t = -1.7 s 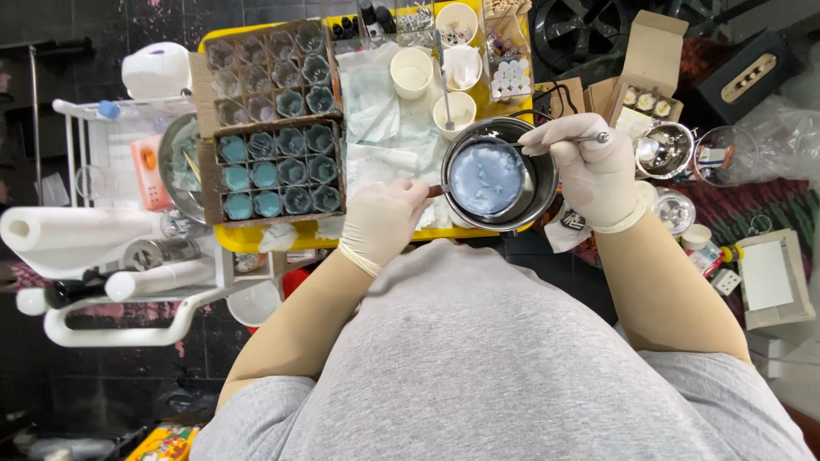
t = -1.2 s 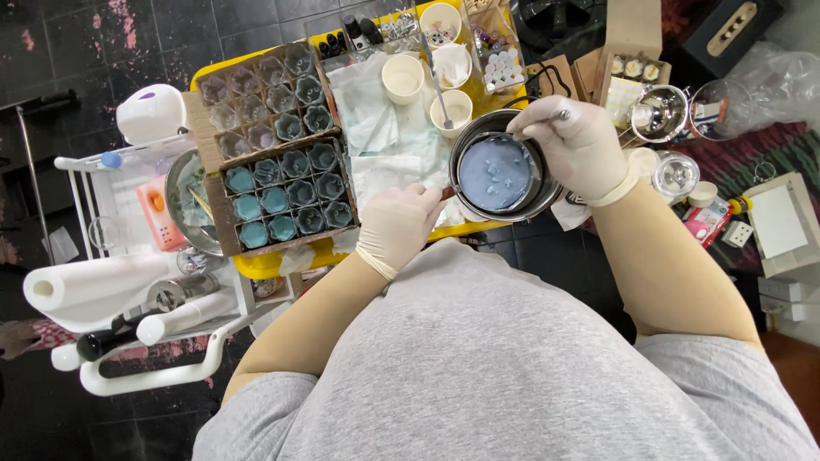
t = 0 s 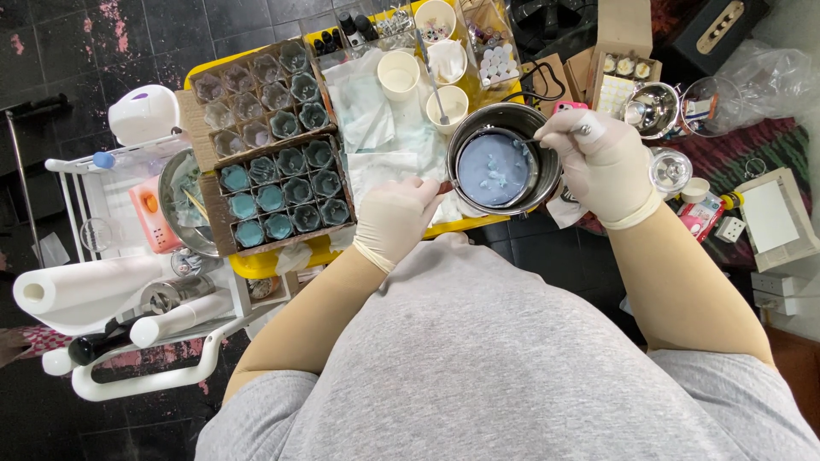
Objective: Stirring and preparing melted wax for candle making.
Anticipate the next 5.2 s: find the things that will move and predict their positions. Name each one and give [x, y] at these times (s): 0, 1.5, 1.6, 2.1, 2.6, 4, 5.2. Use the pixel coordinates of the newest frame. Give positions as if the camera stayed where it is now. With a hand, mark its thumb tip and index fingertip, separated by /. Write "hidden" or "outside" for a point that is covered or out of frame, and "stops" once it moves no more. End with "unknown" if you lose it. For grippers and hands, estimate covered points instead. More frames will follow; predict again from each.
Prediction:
long thin metal stirring spoon: [553, 137] [561, 157] [559, 160] [571, 166] [569, 151] [560, 157] [533, 183]
left hand: [440, 196]/[427, 197] [436, 194]/[427, 194] [437, 194]/[425, 195] [438, 194]/[428, 192] [436, 189]/[429, 186] [435, 172]/[431, 166] [434, 175]/[428, 170]
right hand: [543, 136]/[549, 131] [552, 153]/[560, 152] [548, 157]/[555, 156] [558, 159]/[561, 161] [563, 148]/[563, 148] [546, 157]/[548, 152] [525, 176]/[527, 173]

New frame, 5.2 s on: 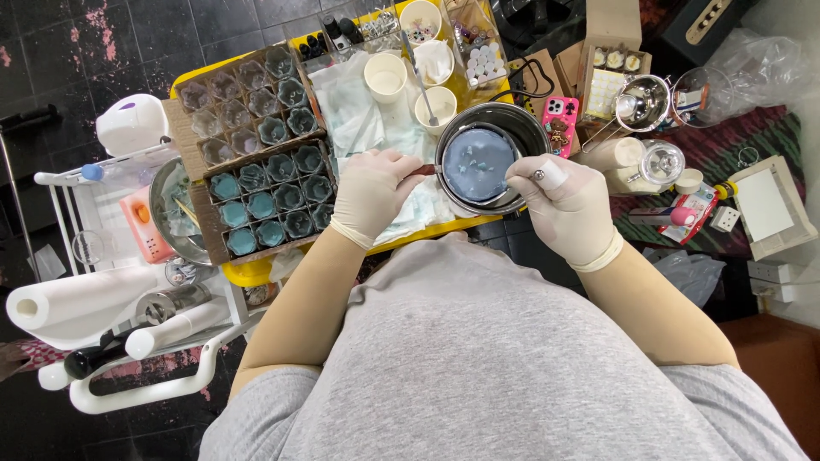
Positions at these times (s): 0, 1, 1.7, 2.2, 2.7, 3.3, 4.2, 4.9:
long thin metal stirring spoon: [520, 183] [471, 166] [476, 126] [491, 126] [497, 141] [490, 155] [535, 135] [514, 155]
right hand: [511, 177]/[513, 174] [462, 171]/[448, 168] [464, 135]/[458, 135] [478, 128]/[475, 126] [494, 141]/[492, 134] [491, 163]/[494, 150] [520, 142]/[521, 137] [502, 160]/[503, 154]

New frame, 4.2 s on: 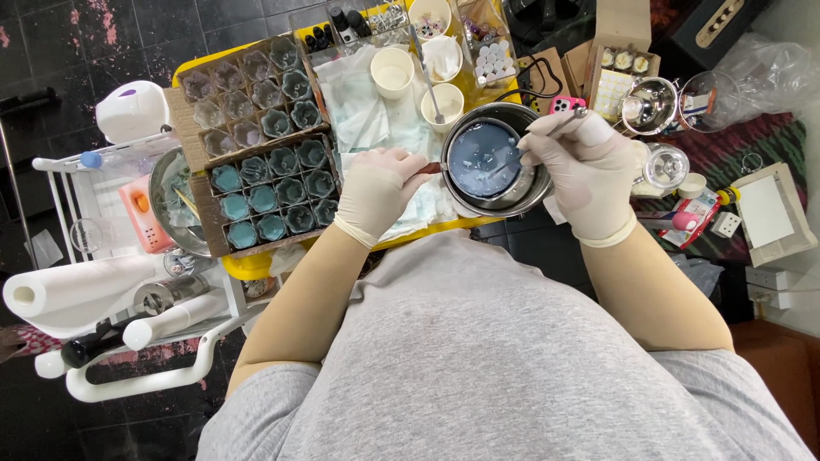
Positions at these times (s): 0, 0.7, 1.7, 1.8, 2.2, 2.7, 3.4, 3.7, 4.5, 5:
long thin metal stirring spoon: [548, 133] [525, 153] [559, 134] [550, 142] [540, 149] [530, 166] [515, 161] [537, 134] [526, 160] [500, 160]
right hand: [532, 140]/[534, 135] [513, 158]/[514, 151] [546, 133]/[546, 126] [539, 139]/[537, 131] [527, 147]/[523, 142] [523, 167]/[521, 162] [502, 165]/[499, 162] [521, 136]/[520, 134] [516, 161]/[513, 161] [484, 162]/[481, 164]

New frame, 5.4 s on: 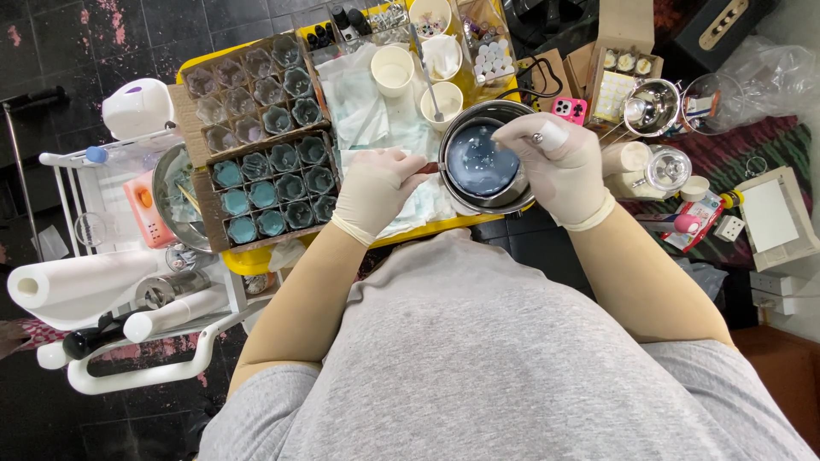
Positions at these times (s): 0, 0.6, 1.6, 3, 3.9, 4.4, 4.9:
long thin metal stirring spoon: [516, 142] [512, 167] [534, 131] [531, 145] [564, 138] [563, 159] [563, 134]
right hand: [503, 141]/[501, 139] [505, 169]/[501, 167] [521, 134]/[520, 130] [520, 145]/[516, 140] [574, 130]/[573, 125] [567, 153]/[566, 144] [601, 115]/[605, 107]

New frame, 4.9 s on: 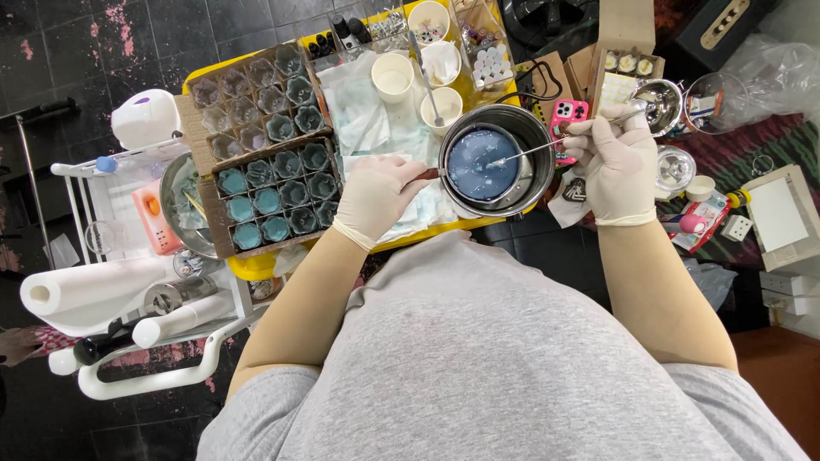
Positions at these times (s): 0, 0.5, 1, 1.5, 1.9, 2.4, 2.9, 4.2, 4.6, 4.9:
long thin metal stirring spoon: [564, 138] [586, 133] [616, 119] [567, 115] [586, 103] [617, 91] [573, 108] [582, 116] [574, 146] [568, 129]
right hand: [602, 119]/[606, 111] [616, 111]/[624, 106] [645, 98]/[653, 100] [603, 85]/[605, 83] [607, 76]/[613, 75] [645, 63]/[647, 68] [607, 82]/[605, 76] [620, 90]/[622, 88] [619, 119]/[621, 117] [615, 108]/[613, 102]

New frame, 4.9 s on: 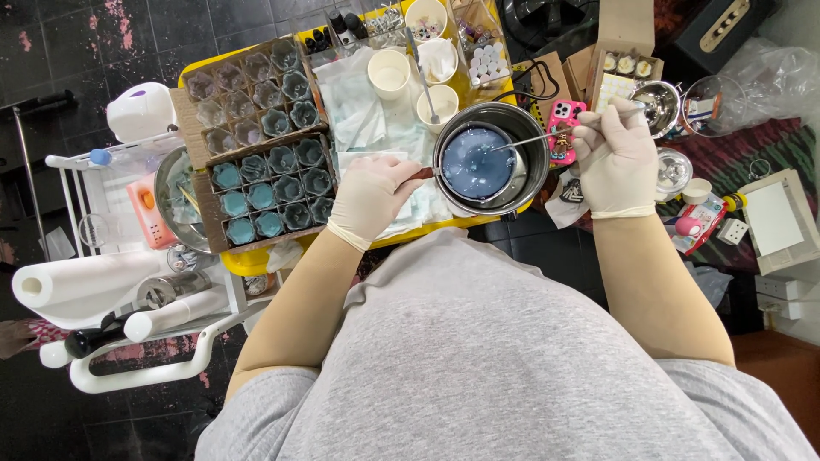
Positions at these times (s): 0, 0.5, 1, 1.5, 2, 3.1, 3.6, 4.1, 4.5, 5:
long thin metal stirring spoon: [568, 131] [588, 121] [607, 111] [580, 120] [603, 113] [603, 113] [572, 119] [592, 114] [567, 127] [598, 117]
right hand: [614, 109]/[612, 104] [620, 99]/[623, 94] [645, 85]/[648, 83] [610, 95]/[614, 90] [638, 89]/[641, 86] [643, 86]/[645, 78] [606, 90]/[603, 86] [631, 87]/[629, 81] [603, 95]/[599, 98] [637, 88]/[635, 89]

